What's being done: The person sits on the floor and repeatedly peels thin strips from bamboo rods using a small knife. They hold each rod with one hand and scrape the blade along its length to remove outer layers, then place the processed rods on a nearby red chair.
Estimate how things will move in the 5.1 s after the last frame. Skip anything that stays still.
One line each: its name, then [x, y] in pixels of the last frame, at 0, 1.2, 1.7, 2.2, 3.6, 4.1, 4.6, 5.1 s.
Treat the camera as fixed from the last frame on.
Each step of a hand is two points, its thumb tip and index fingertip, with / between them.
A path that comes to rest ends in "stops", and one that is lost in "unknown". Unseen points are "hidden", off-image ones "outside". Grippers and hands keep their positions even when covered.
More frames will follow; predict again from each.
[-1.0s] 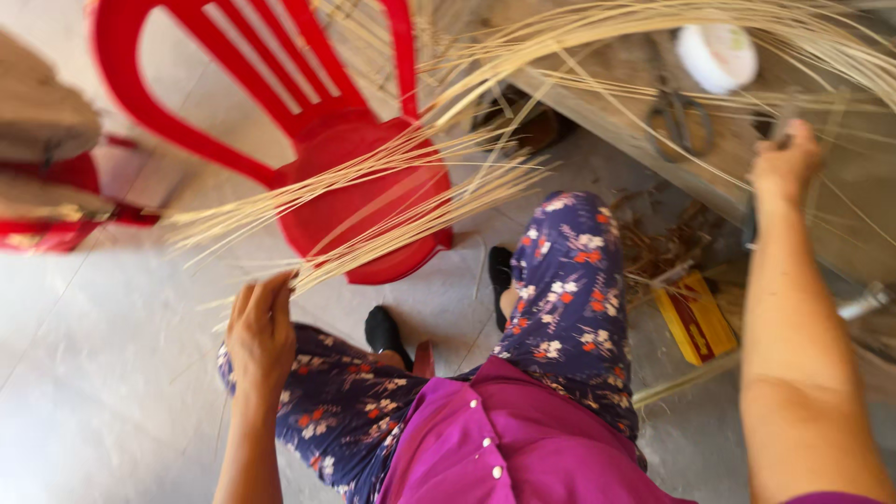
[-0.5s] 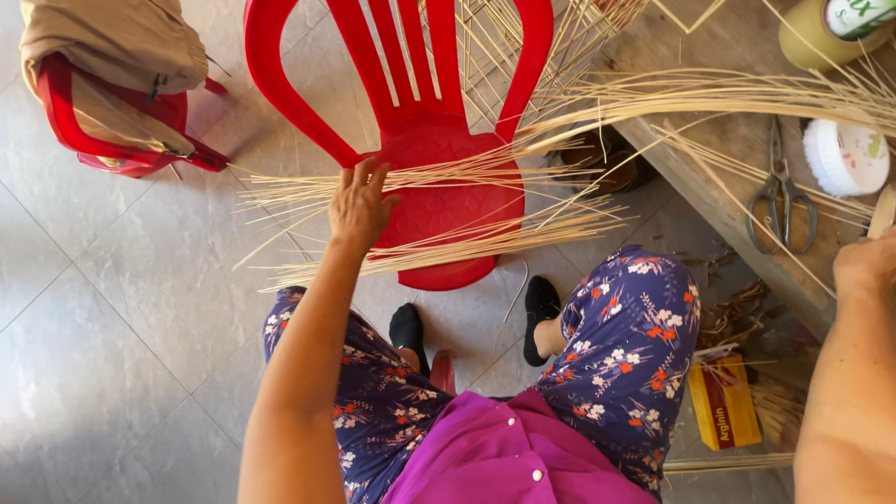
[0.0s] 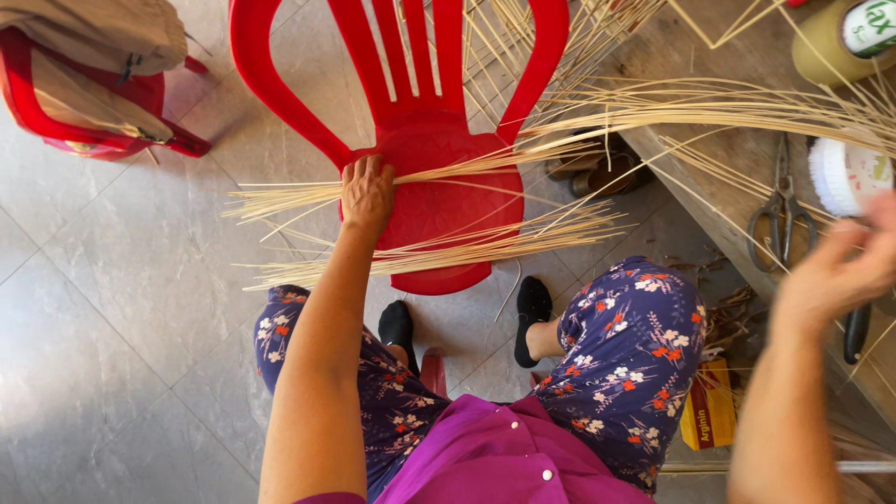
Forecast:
bundle of thin bamboo strips: [399, 181] outside [404, 180] [480, 182] [350, 273] [380, 265] [390, 253] [375, 255]
bundle of thin bamboo strips: [441, 255] [450, 203] [477, 205] stops
metal scissors: [781, 204] [781, 204] [781, 204] [781, 204] [838, 187] outside outside outside
left hand: [394, 181]/[391, 173] [52, 111]/[96, 115] [420, 226]/[419, 212] [516, 207]/[515, 198] [346, 259]/[382, 257] [379, 259]/[409, 267] [394, 260]/[424, 271] [385, 266]/[418, 278]

